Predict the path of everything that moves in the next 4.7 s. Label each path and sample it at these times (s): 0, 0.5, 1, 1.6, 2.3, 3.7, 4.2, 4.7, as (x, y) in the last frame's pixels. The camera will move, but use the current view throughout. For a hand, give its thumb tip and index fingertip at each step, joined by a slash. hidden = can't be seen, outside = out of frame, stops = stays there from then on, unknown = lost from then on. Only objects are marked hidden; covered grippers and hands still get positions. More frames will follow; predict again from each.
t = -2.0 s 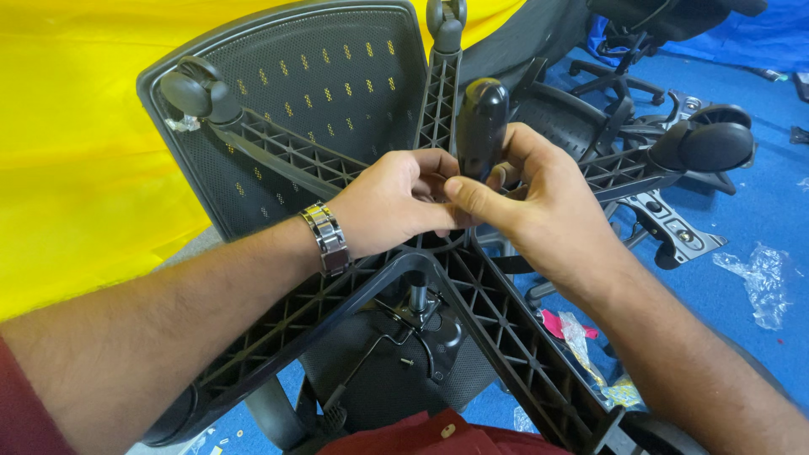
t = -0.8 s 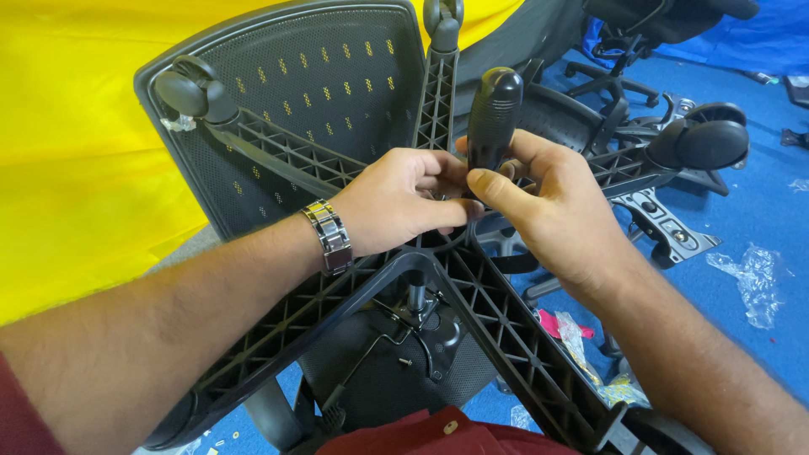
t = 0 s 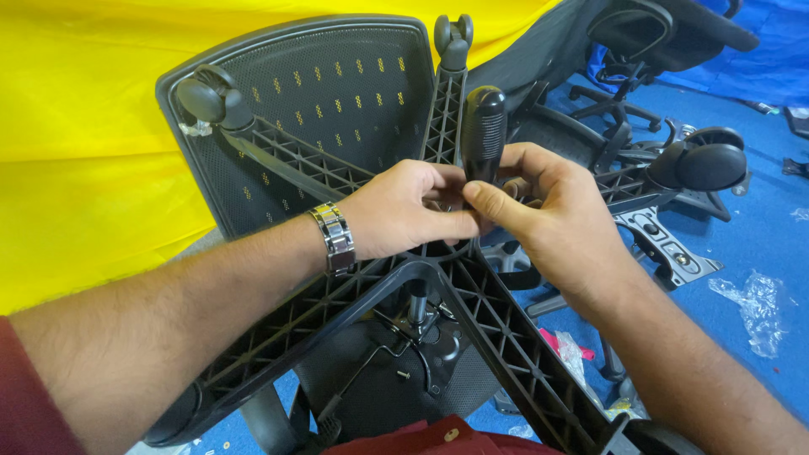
black-handled screwdriver: (482, 150) (488, 152) (496, 154) (487, 153) (503, 159) stops
left hand: (476, 226)/(486, 207) (478, 224)/(487, 212) (477, 221)/(488, 210) (471, 217)/(487, 206) (485, 242)/(490, 215) stops
right hand: (476, 192)/(474, 175) (474, 195)/(474, 187) (480, 199)/(470, 184) (482, 198)/(468, 183) (467, 201)/(471, 182) (477, 195)/(491, 190) (471, 201)/(482, 185) (474, 199)/(490, 190)

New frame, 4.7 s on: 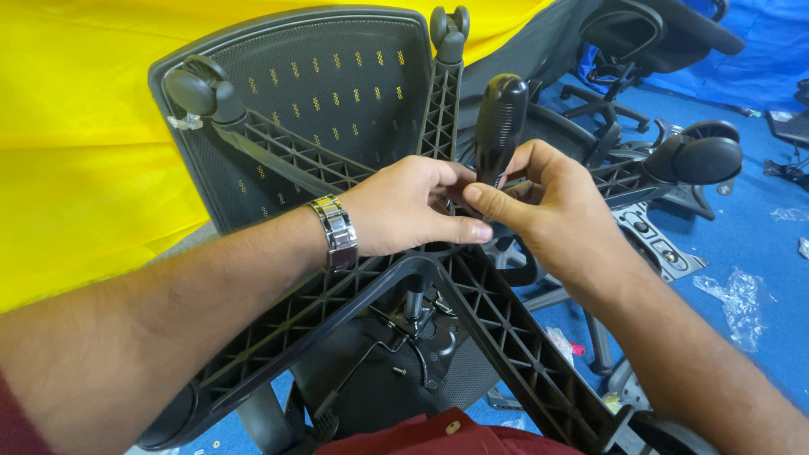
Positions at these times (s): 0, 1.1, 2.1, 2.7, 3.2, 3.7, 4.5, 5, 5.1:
left hand: (480, 228)/(485, 199) (479, 228)/(485, 208) (474, 222)/(481, 210) (475, 223)/(490, 190) (475, 214)/(489, 192) (475, 216)/(480, 196) (485, 209)/(491, 173) (503, 213)/(499, 181) (501, 209)/(489, 184)
right hand: (470, 190)/(486, 181) (465, 193)/(480, 186) (469, 192)/(470, 184) (462, 191)/(471, 183) (478, 186)/(480, 174) (476, 177)/(470, 155) (466, 169)/(485, 148) (475, 155)/(494, 129) (493, 144)/(493, 105)

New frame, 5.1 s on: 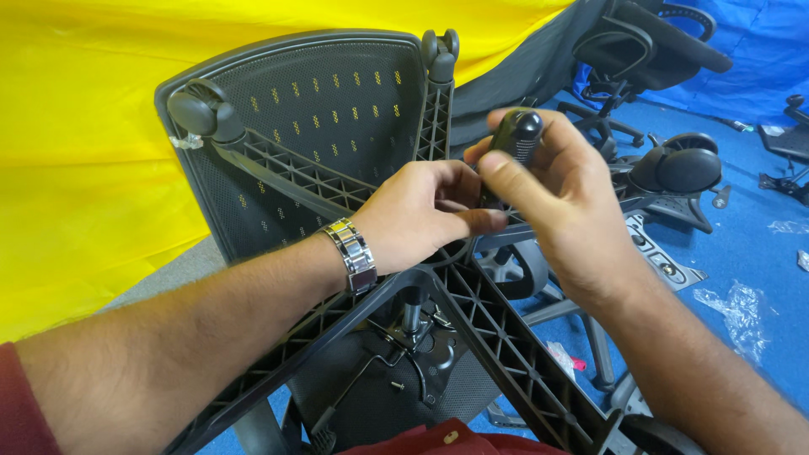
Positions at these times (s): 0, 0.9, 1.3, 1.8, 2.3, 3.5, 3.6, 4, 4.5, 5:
black-handled screwdriver: (506, 157) (480, 163) (488, 164) (485, 163) (489, 162) (492, 176) (490, 171) (476, 165) (480, 170) (478, 164)
left hand: (501, 225)/(490, 200) (498, 119)/(506, 90) (507, 138)/(506, 89) (499, 128)/(508, 89) (509, 127)/(515, 86) (499, 144)/(512, 127) (518, 153)/(520, 116) (495, 134)/(503, 106) (496, 130)/(511, 113) (498, 130)/(508, 100)
right hand: (494, 163)/(494, 127) (472, 209)/(459, 192) (469, 207)/(458, 196) (472, 205)/(463, 200) (467, 206)/(460, 195) (457, 217)/(463, 189) (458, 217)/(469, 186) (462, 215)/(468, 200) (456, 216)/(466, 208) (473, 209)/(461, 198)

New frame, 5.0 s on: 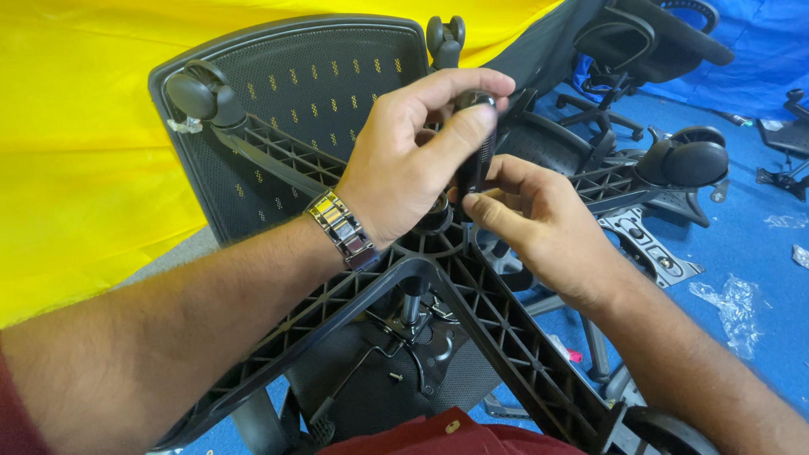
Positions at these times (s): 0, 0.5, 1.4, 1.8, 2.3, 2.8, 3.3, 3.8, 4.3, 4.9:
left hand: (494, 121)/(504, 91) (479, 118)/(510, 97) (502, 125)/(508, 75) (509, 141)/(506, 98) (510, 144)/(506, 87) (511, 147)/(511, 96) (506, 138)/(505, 86) (509, 140)/(510, 95) (507, 132)/(508, 79) (496, 135)/(507, 85)
right hand: (468, 203)/(456, 191) (469, 210)/(450, 190) (457, 196)/(453, 180) (452, 211)/(459, 193) (458, 206)/(461, 180) (454, 207)/(459, 172) (456, 207)/(456, 182) (458, 208)/(455, 176) (459, 202)/(454, 174) (462, 194)/(450, 180)

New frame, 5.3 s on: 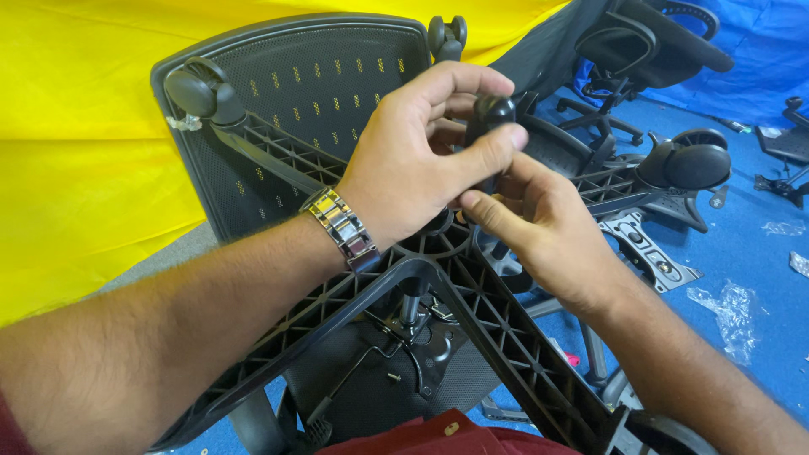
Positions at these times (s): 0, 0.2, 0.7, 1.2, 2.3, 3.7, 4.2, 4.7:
left hand: (512, 141)/(513, 92) (503, 130)/(515, 89) (498, 127)/(514, 98) (484, 129)/(508, 98) (521, 154)/(520, 91) (516, 160)/(522, 119) (514, 162)/(525, 106) (521, 163)/(520, 113)
right hand: (465, 203)/(461, 178) (465, 203)/(455, 195) (460, 206)/(451, 188) (464, 203)/(451, 198) (464, 210)/(465, 188) (455, 219)/(463, 187) (461, 214)/(463, 176) (463, 212)/(464, 180)

